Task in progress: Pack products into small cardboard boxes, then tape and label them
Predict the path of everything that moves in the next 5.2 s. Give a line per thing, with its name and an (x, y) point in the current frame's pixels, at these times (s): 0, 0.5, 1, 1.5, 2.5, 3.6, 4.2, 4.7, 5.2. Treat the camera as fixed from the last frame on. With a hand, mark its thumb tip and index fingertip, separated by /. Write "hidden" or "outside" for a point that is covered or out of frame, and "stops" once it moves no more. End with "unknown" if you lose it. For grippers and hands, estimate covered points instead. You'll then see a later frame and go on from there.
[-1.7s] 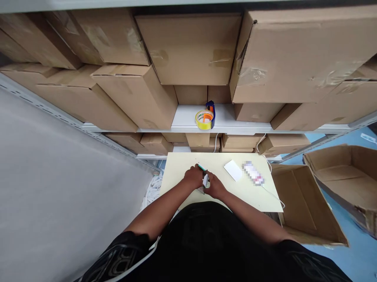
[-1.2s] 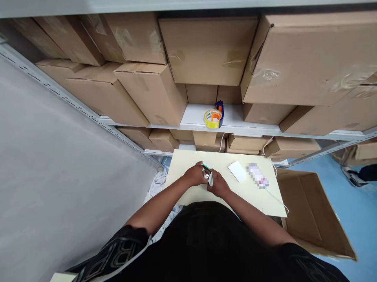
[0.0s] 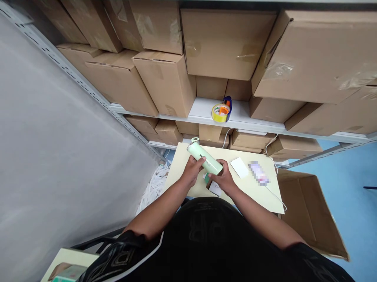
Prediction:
small green and white product box: (212, 184) (212, 184) (212, 184) (212, 184) hidden (236, 188) (227, 171) (219, 175) (221, 183)
pale green bottle: (205, 158) (211, 158) (214, 158) (211, 157) (209, 158) (269, 187) (279, 181) (231, 177) (227, 185)
left hand: (204, 156)/(201, 154) (213, 156)/(210, 152) unknown
right hand: (211, 172)/(216, 162) (217, 169)/(214, 163) (219, 170)/(215, 166) (211, 171)/(214, 165) (209, 173)/(215, 167) (272, 180)/(286, 176) (284, 177)/(300, 176) (230, 185)/(238, 173) (224, 193)/(223, 182)

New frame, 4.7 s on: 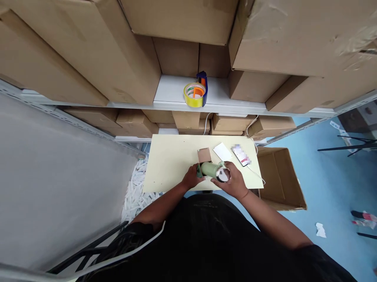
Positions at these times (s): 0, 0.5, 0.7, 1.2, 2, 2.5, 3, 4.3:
small green and white product box: (202, 167) (205, 175) (206, 176) (209, 174) (210, 173) (208, 173) (209, 171) (166, 142)
pale green bottle: (214, 171) (211, 178) (210, 178) (209, 175) (210, 177) hidden hidden hidden
left hand: (204, 179)/(202, 165) (207, 184)/(205, 169) (206, 184)/(206, 169) (206, 181)/(205, 165) (204, 175)/(206, 165) (205, 179)/(207, 173) (206, 180)/(207, 176) (163, 148)/(160, 135)
right hand: (213, 180)/(221, 165) (209, 186)/(207, 175) (208, 187)/(206, 175) (217, 175)/(216, 170) (217, 171)/(212, 166) (213, 175)/(211, 165) (212, 176)/(211, 164) (166, 151)/(169, 140)

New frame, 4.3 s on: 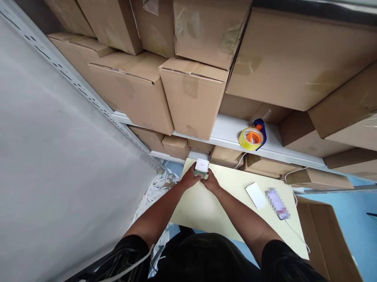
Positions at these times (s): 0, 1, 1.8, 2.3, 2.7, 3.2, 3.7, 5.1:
blue and orange tape dispenser: (253, 136) (253, 136) (245, 208) (242, 210) (248, 201) stops
left hand: (201, 177)/(199, 163) (214, 212)/(214, 209) (202, 220)/(203, 216) (226, 243)/(225, 236) outside/(216, 280) outside unknown
right hand: (201, 179)/(205, 168) (264, 146)/(268, 144) (254, 218)/(253, 215) (259, 225)/(258, 215) (248, 247)/(242, 233) outside outside unknown

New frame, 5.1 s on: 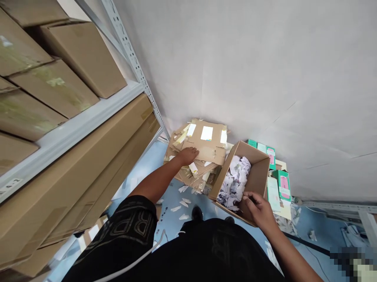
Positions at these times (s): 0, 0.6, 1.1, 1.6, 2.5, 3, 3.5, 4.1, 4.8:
brown shipping carton with white labels: (203, 153) (195, 124) (272, 161) outside outside outside outside outside outside
left hand: (193, 158)/(199, 153) (180, 141)/(181, 136) (219, 158)/(223, 153) (347, 219)/(333, 193) outside outside outside outside outside
right hand: (245, 198)/(243, 195) (236, 188)/(235, 186) (311, 187)/(309, 178) outside outside outside unknown

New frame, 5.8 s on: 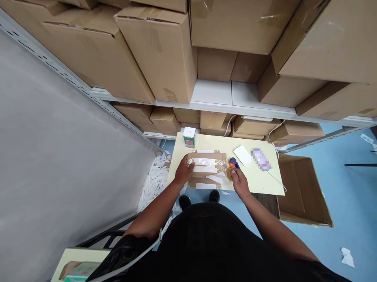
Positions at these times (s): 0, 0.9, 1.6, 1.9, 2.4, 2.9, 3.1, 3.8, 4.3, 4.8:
blue and orange tape dispenser: (231, 165) (221, 162) (206, 162) (205, 162) (209, 164) (212, 164) (216, 165) (214, 163) (256, 164) (248, 179)
brown shipping carton with white labels: (207, 169) (203, 172) (199, 176) (200, 176) (205, 175) (205, 175) (205, 175) (208, 173) (215, 170) (215, 169)
left hand: (193, 163)/(188, 154) (195, 157)/(200, 163) (193, 159)/(197, 161) (194, 161)/(196, 163) (182, 165)/(182, 166) (177, 165)/(179, 167) (188, 168)/(189, 170) (207, 177)/(203, 158) stops

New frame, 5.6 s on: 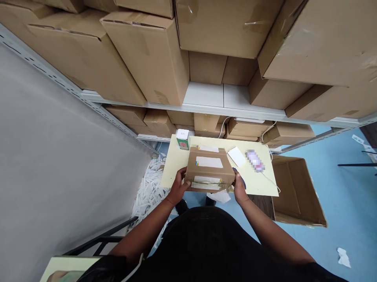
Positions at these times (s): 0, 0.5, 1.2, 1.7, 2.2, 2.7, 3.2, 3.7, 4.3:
brown shipping carton with white labels: (210, 168) (209, 175) (209, 171) (208, 172) (208, 173) (191, 182) (174, 247) outside outside
left hand: (189, 180)/(188, 169) (192, 168)/(193, 163) (200, 178)/(190, 163) (183, 172)/(179, 165) (191, 176)/(187, 169) (168, 197)/(161, 190) outside outside outside
right hand: (236, 174)/(227, 170) (233, 167)/(225, 172) (221, 176)/(225, 165) (225, 175)/(226, 169) (227, 176)/(224, 172) (211, 174)/(207, 167) (188, 218)/(183, 212) outside outside

